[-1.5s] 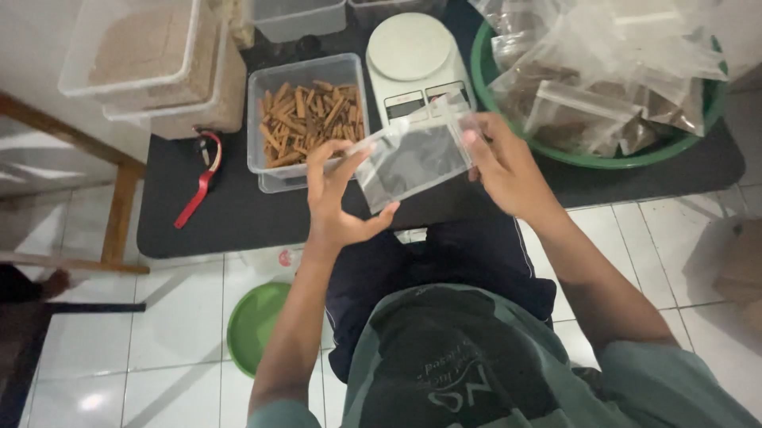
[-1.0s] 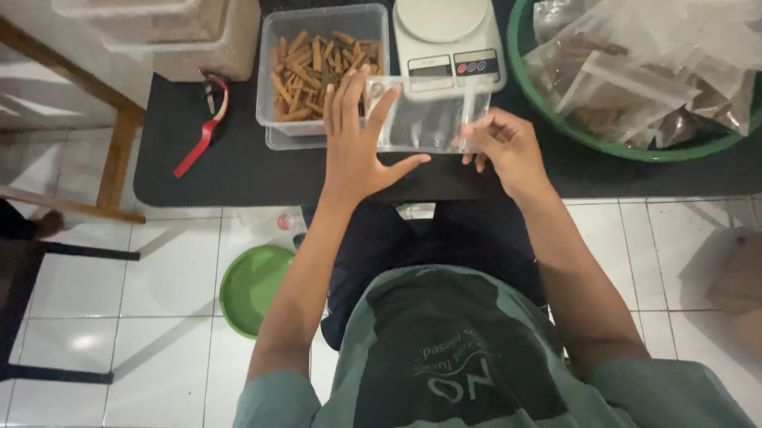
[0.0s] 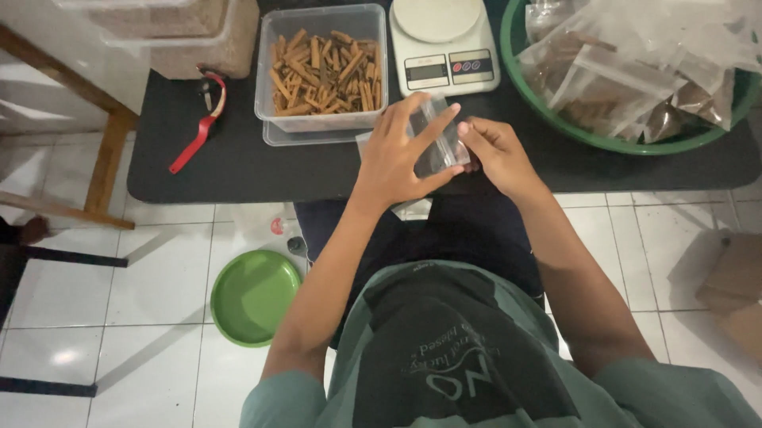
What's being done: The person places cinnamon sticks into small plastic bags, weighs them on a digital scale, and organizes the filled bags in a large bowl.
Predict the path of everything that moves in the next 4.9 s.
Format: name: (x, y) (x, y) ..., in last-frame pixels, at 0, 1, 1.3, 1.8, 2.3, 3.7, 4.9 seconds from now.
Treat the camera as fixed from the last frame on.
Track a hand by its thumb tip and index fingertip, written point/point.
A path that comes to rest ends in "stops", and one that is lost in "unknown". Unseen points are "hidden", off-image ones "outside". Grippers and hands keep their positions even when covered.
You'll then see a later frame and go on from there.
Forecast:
clear zip plastic bag: (419, 138) (413, 147) (413, 143) (447, 102) (445, 100) (431, 104) (454, 156)
left hand: (466, 168)/(460, 107) (466, 174)/(447, 138) (468, 175)/(450, 140) (457, 155)/(445, 125) (446, 146)/(438, 137) (428, 139)/(429, 141) (480, 214)/(478, 134)
right hand: (460, 125)/(463, 156) (452, 152)/(444, 146) (461, 142)/(456, 142) (454, 139)/(462, 136) (447, 143)/(453, 156) (467, 144)/(457, 148) (484, 163)/(463, 178)

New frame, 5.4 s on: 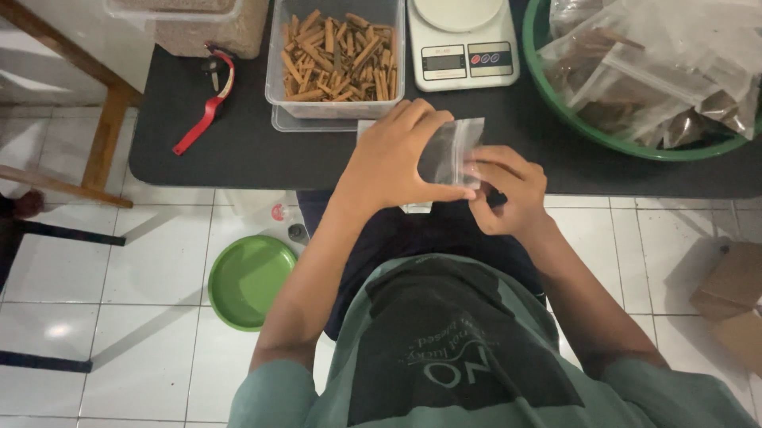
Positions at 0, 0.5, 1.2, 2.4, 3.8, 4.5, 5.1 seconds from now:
clear zip plastic bag: (435, 155) (442, 181) (399, 180) (331, 135) (336, 135) (326, 130) outside
left hand: (471, 199)/(450, 123) (480, 226)/(467, 161) (442, 214)/(424, 160) (380, 141)/(325, 107) (383, 137)/(331, 105) (368, 143)/(320, 98) outside
right hand: (473, 179)/(459, 170) (449, 213)/(468, 216) (465, 196)/(437, 181) (327, 84)/(331, 45) (335, 51)/(336, 49) (369, 96)/(333, 62) (361, 79)/(359, 69)

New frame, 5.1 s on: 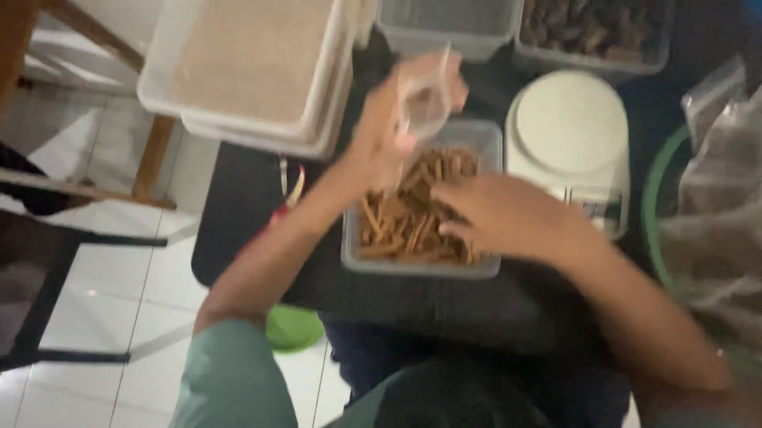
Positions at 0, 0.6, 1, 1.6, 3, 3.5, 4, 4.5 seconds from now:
clear zip plastic bag: (417, 117) (434, 126) (360, 135) (415, 163) (428, 168) (432, 171) (433, 170) (429, 163)
bunch of cinnamon sticks: hidden hidden hidden (535, 146) (505, 152) (489, 180) (496, 176) (487, 160)
left hand: (405, 145)/(452, 71) (437, 137)/(452, 71) (314, 158)/(342, 61) (476, 206)/(447, 115) (488, 210)/(463, 117) (488, 220)/(469, 120) (488, 226)/(469, 121) (487, 207)/(460, 109)
right hand: (446, 234)/(445, 217) (434, 227)/(446, 208) (439, 207)/(462, 208) (529, 158)/(559, 181) (503, 169)/(525, 181) (484, 190)/(530, 214) (508, 187)/(526, 192) (497, 182)/(496, 132)

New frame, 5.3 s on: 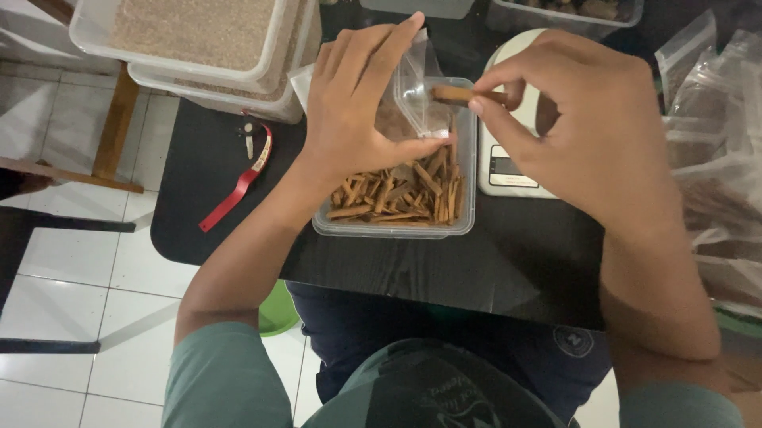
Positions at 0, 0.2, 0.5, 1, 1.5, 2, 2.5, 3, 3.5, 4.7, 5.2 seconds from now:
clear zip plastic bag: (393, 95) (393, 97) (390, 96) (391, 97) (396, 99) (393, 112) (440, 52) (438, 34) (438, 37) (440, 48) (415, 65)
bunch of cinnamon sticks: (467, 95) (445, 92) (441, 86) (448, 80) (448, 95) (435, 77) (420, 57) (411, 54) (417, 55) (423, 66) (403, 81)
left hand: (458, 140)/(417, 27) (454, 136)/(419, 29) (456, 138)/(420, 31) (464, 141)/(420, 29) (460, 139)/(419, 39) (440, 161)/(431, 51) (381, 47)/outside (376, 50)/(404, 63) (387, 54)/(402, 64) (403, 62)/(405, 75) (385, 49)/(391, 62)
right hand: (477, 98)/(483, 94) (455, 89)/(464, 100) (453, 78)/(460, 85) (460, 86)/(476, 83) (431, 105)/(435, 90) (407, 160)/(409, 139) (550, 41)/(486, 27) (519, 77)/(482, 20) (505, 90)/(478, 13) (471, 59)/(468, 42) (448, 80)/(441, 57)

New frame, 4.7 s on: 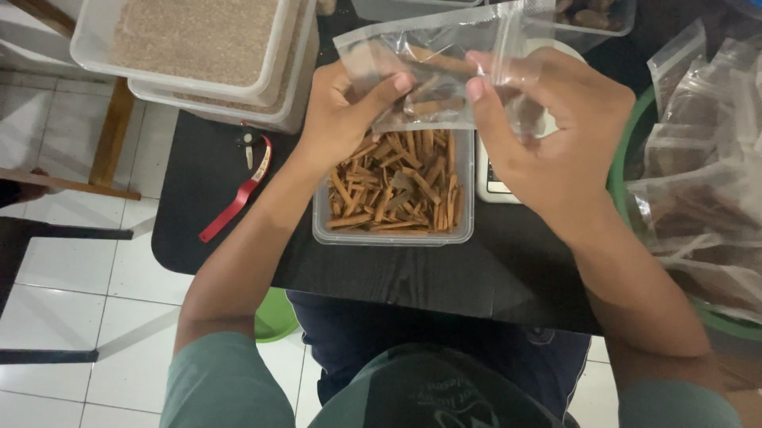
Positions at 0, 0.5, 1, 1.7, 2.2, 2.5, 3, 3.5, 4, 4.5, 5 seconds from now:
clear zip plastic bag: (443, 65) (418, 81) (416, 75) (409, 73) (399, 65) (396, 66) (392, 73) (390, 69) (394, 70) (398, 74) (400, 79)
bunch of cinnamon sticks: (426, 83) (406, 96) (404, 95) (395, 103) (388, 88) (377, 90) (372, 88) (367, 85) (375, 89) (382, 102) (383, 104)
bunch of cinnamon sticks: hidden hidden hidden hidden hidden hidden hidden (404, 151) (552, 55) (540, 63) (545, 62)
left hand: (406, 78)/(407, 90) (389, 66)/(394, 77) (398, 74)/(403, 79) (402, 79)/(409, 71) (382, 53)/(383, 56) (339, 34)/(361, 60) (334, 37)/(355, 59) (324, 33)/(341, 57) (323, 36)/(346, 59) (337, 37)/(347, 55) (343, 35)/(362, 67)
right hand: (474, 78)/(471, 61) (451, 96)/(443, 74) (451, 92)/(442, 63) (457, 78)/(478, 42) (525, 45)/(527, 19) (444, 166)/(436, 173) (402, 187)/(400, 168) (420, 163)/(427, 153) (546, 62)/(528, 73) (568, 82)/(594, 103) (583, 76)/(615, 93)

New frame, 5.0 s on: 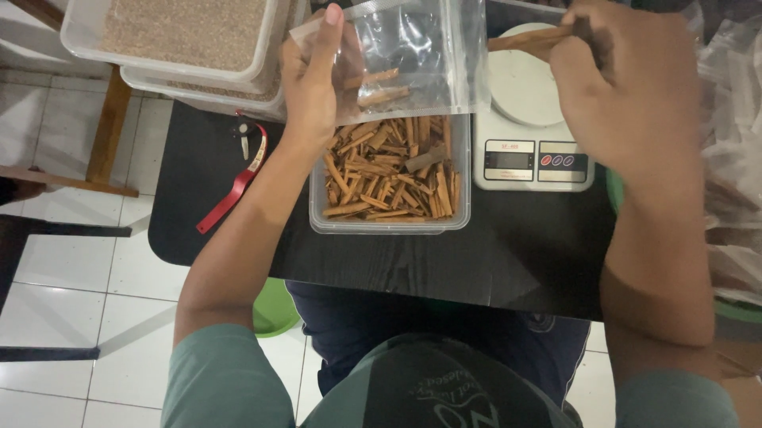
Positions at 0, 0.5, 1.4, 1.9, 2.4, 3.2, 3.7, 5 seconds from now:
clear zip plastic bag: (393, 62) (395, 62) (409, 66) (409, 67) (405, 66) (404, 68) (404, 63) (400, 60)
bunch of cinnamon sticks: (538, 42) (539, 45) (522, 49) (500, 28) (482, 70) (519, 81) (523, 82) (439, 22)
left hand: (334, 17)/(354, 50) (341, 21)/(357, 64) (390, 48)/(371, 64) (383, 44)/(367, 65) (378, 44)/(365, 66) (375, 40)/(373, 68) (377, 36)/(377, 58) (371, 42)/(362, 73)
right hand: (577, 55)/(609, 70) (578, 63)/(612, 76) (558, 68)/(579, 95) (502, 47)/(520, 49) (514, 78)/(529, 100) (527, 61)/(573, 115) (529, 52)/(568, 120) (514, 9)/(487, 11)

